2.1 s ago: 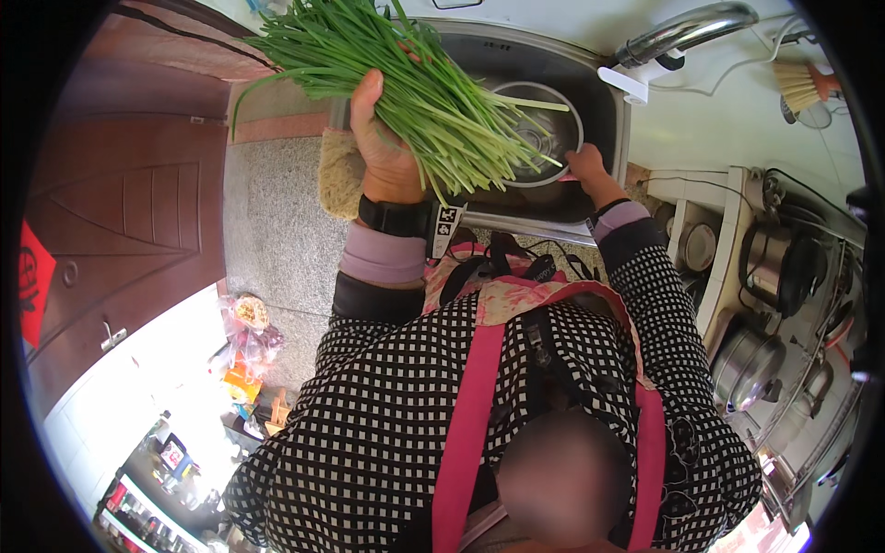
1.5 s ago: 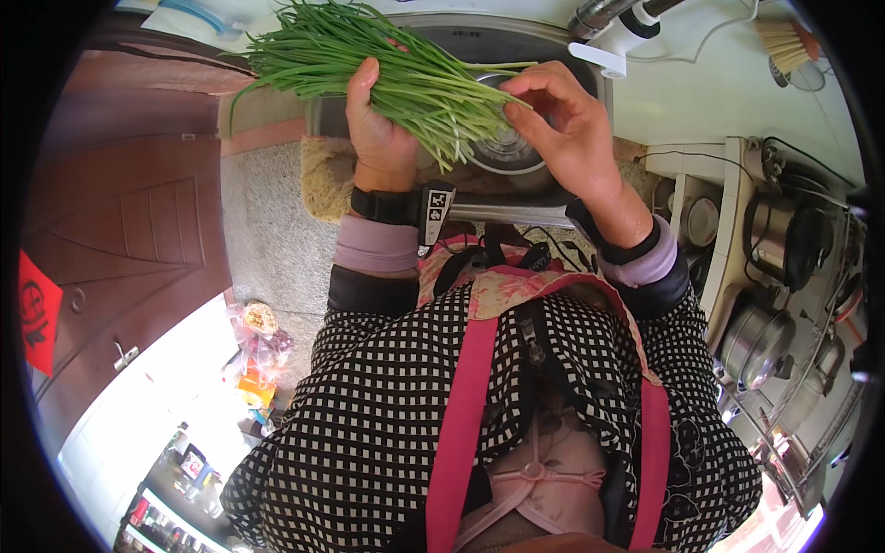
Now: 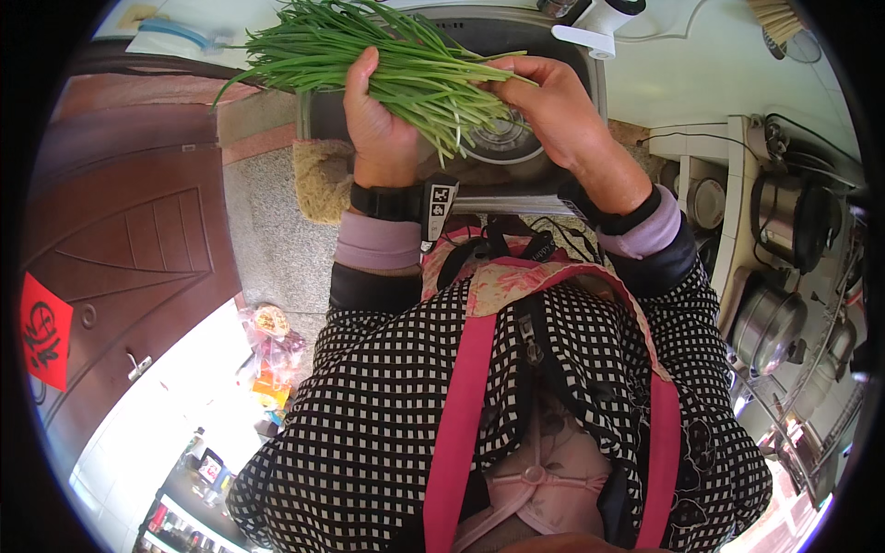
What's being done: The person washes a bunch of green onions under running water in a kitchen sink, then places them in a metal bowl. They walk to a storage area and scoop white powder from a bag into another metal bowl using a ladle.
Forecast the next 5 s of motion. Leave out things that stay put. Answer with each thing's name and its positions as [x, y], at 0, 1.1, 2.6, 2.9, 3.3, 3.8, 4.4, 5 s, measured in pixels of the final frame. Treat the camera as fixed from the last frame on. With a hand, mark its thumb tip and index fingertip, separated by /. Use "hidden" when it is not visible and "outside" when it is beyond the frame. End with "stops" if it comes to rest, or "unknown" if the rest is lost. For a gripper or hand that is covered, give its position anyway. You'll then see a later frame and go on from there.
bunch of green onions: [380, 69] [395, 50] [360, 49] [363, 46] [366, 48] [340, 70] [354, 69] [300, 73]
left hand: [367, 54]/[390, 39] [378, 42]/[400, 25] [329, 55]/[359, 26] [331, 53]/[358, 24] [335, 51]/[360, 25] [300, 71]/[325, 40] [313, 71]/[342, 37] [276, 81]/[309, 46]
right hand: [489, 85]/[474, 76] [497, 88]/[490, 80] [492, 128]/[487, 106] [495, 125]/[496, 108] [496, 118]/[505, 104] [535, 126]/[531, 118] [506, 160]/[510, 161] [502, 129]/[498, 123]

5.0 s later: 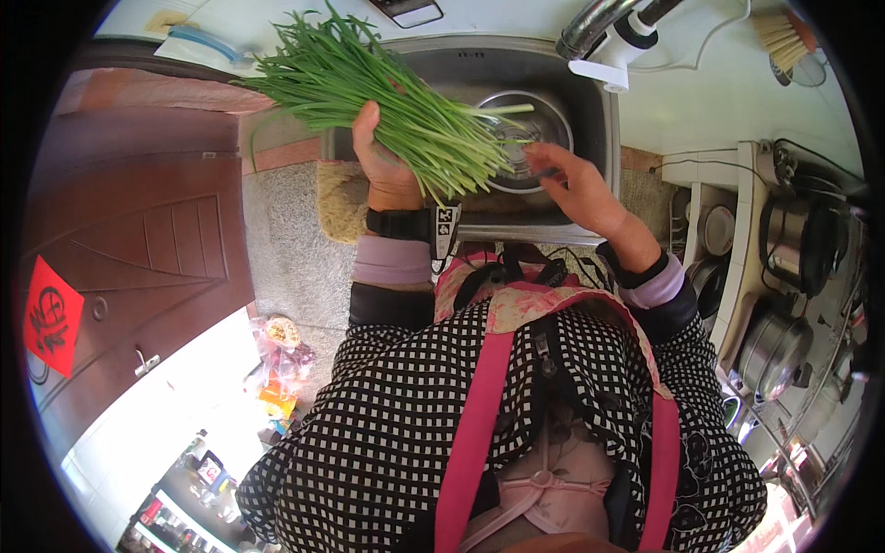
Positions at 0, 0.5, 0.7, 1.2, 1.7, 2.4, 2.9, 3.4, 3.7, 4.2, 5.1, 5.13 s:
bunch of green onions: [384, 104] [406, 96] [412, 90] [377, 99] [395, 100] [393, 99] [388, 87] [457, 93] [458, 94] [427, 88] [409, 93] [411, 92]
white faucet handle: [599, 73] [599, 73] [599, 73] [599, 73] [599, 73] [616, 87] [520, 106] stops
left hand: [366, 106]/[392, 81] [416, 122]/[453, 94] [438, 126]/[455, 87] [413, 142]/[433, 93] [432, 133]/[443, 97] [410, 92]/[406, 77] [437, 83]/[416, 73] [476, 111]/[470, 85] [478, 123]/[471, 90] [467, 120]/[471, 96] [441, 120]/[446, 90] [442, 119]/[447, 90]
right hand: [539, 169]/[536, 164] [493, 118]/[493, 97] [486, 116]/[478, 84] [460, 126]/[445, 66] [541, 140]/[552, 100] [574, 122]/[571, 88] [446, 149]/[457, 80] [524, 114]/[507, 109] [509, 135]/[499, 108] [510, 140]/[501, 89] [451, 164]/[470, 75] [451, 165]/[469, 75]

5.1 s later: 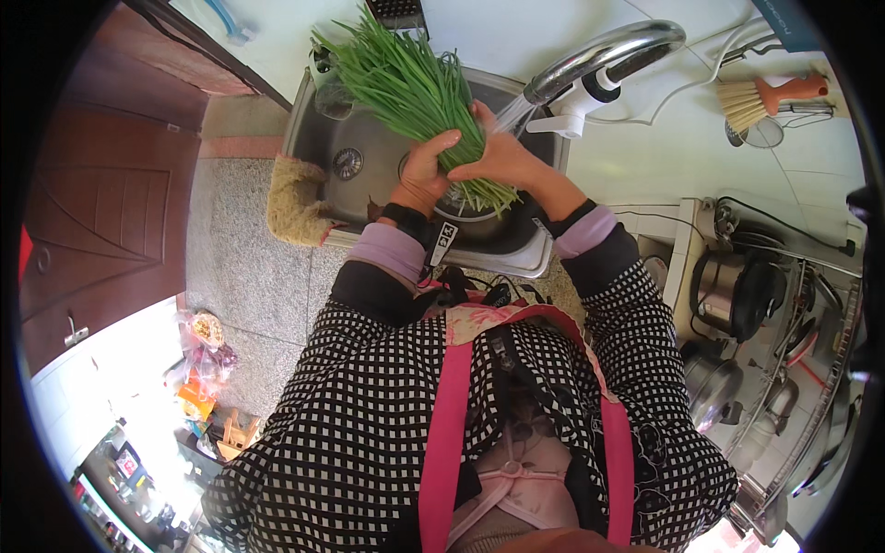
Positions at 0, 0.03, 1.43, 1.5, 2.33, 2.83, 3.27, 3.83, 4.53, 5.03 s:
bunch of green onions: [429, 108] [430, 107] [413, 107] [407, 112] [387, 132] [385, 131] [415, 121] [434, 107] [407, 117] [300, 148]
small steel bowl: [467, 198] [467, 198] [467, 198] [467, 198] [467, 198] [545, 169] [583, 142] [607, 114] [629, 154] [571, 167]
left hand: [454, 135]/[459, 111] [455, 135]/[460, 111] [424, 107]/[433, 105] [411, 106]/[422, 103] [363, 120]/[374, 107] [364, 121]/[377, 108] [388, 113]/[400, 99] [396, 99]/[396, 77] [371, 107]/[380, 94] [282, 136]/[298, 126]
right hand: [455, 174]/[478, 103] [454, 175]/[479, 102] [489, 190]/[498, 139] [501, 192]/[508, 150] [577, 155]/[575, 150] [556, 190]/[555, 194] [582, 165]/[583, 134] [600, 146]/[594, 147] [623, 197]/[612, 204] [583, 212]/[570, 215]

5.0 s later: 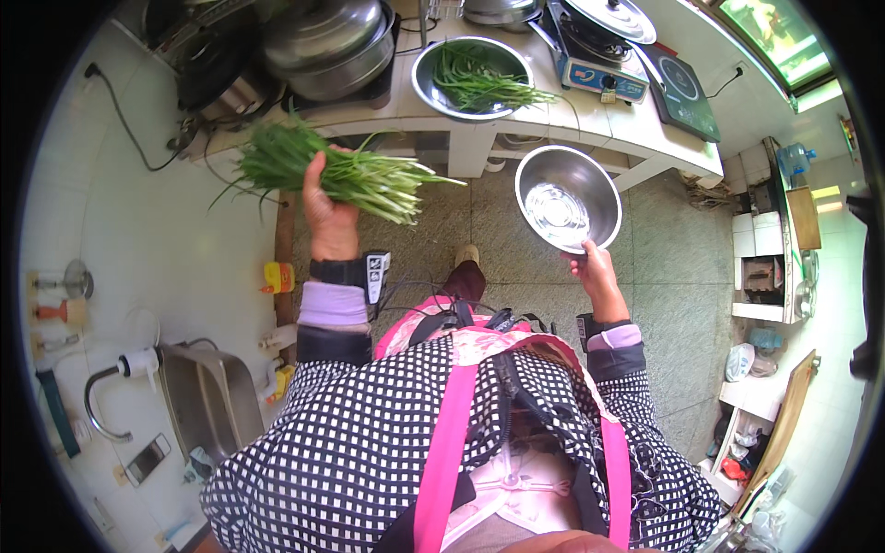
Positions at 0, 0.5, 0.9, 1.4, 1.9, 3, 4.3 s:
bunch of green onions: [335, 171] [345, 168] [382, 173] [417, 178] [460, 173] [406, 181] [526, 155]
small steel bowl: [568, 199] [518, 219] [546, 222] [570, 214] [598, 207] [670, 284] hidden
large metal basin: [473, 77] [473, 77] [473, 77] [425, 165] [489, 164] [415, 172] [587, 145]
left hand: [317, 158]/[332, 151] [341, 149]/[349, 147] [381, 160]/[389, 163] [387, 189]/[368, 192] [439, 216]/[441, 213] [384, 233]/[387, 233] [488, 201]/[491, 197]
right hand: [582, 241]/[570, 244] [550, 260]/[542, 261] [570, 265]/[564, 268] [589, 262]/[581, 264] [608, 255]/[600, 262] [597, 266]/[579, 272] [635, 165]/[639, 152]

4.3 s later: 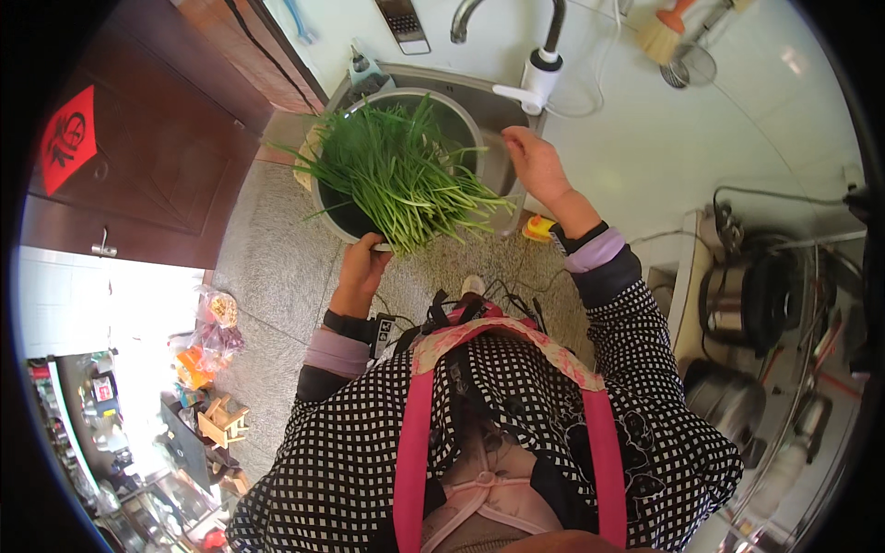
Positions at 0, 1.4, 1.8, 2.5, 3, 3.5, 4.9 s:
bunch of green onions: [398, 180] [350, 230] [363, 214] [374, 202] [370, 207] [378, 210] [383, 205]
large metal basin: [398, 169] [314, 250] [327, 236] [329, 229] [335, 235] stops
left hand: [375, 236]/[379, 231] [365, 253]/[370, 246] [379, 247]/[383, 245] [386, 247]/[384, 246] [388, 253]/[387, 251] stops
right hand: [506, 148]/[507, 132] [375, 252]/[368, 216] [404, 198]/[409, 192] [418, 190]/[426, 189] [407, 235]/[407, 194] [419, 206]/[422, 186] [427, 196]/[421, 179]

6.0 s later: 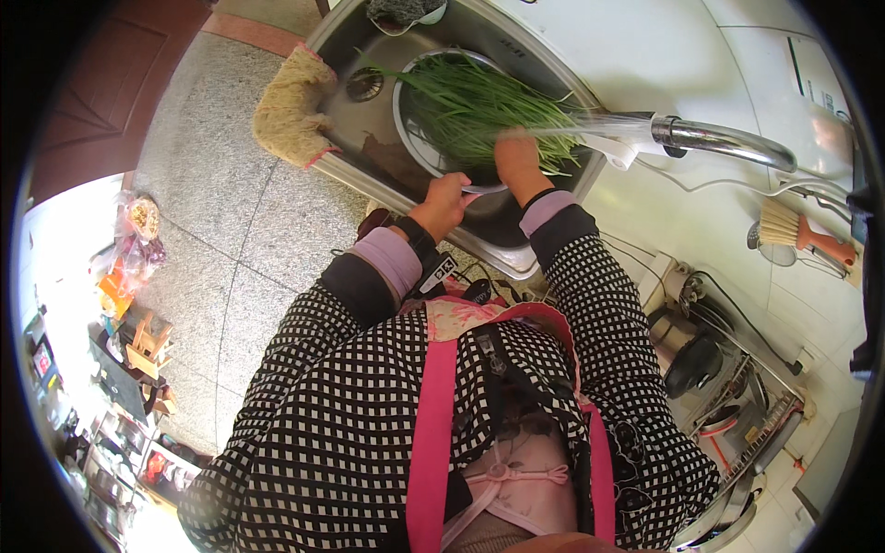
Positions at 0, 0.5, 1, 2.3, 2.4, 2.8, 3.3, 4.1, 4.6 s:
bunch of green onions: [484, 113] [485, 108] [469, 118] [470, 120] [470, 117] [497, 139] [498, 135] [463, 135] [388, 138]
large metal basin: [463, 119] [464, 113] [450, 118] [470, 119] [478, 119] [492, 129] [498, 120] [453, 141] [371, 142]
left hand: [466, 179]/[465, 176] [471, 174]/[470, 173] [457, 172]/[459, 169] [439, 189]/[445, 179] [441, 190]/[447, 179] [444, 193]/[451, 189] [426, 173]/[428, 170] [467, 158]/[410, 147] [430, 175]/[375, 139]
right hand: [503, 165]/[505, 148] [472, 151]/[472, 134] [513, 167]/[514, 151] [517, 188]/[510, 164] [520, 197]/[509, 181] [644, 185]/[625, 156] [563, 162]/[546, 162] [506, 189]/[502, 178] [428, 183]/[464, 134]

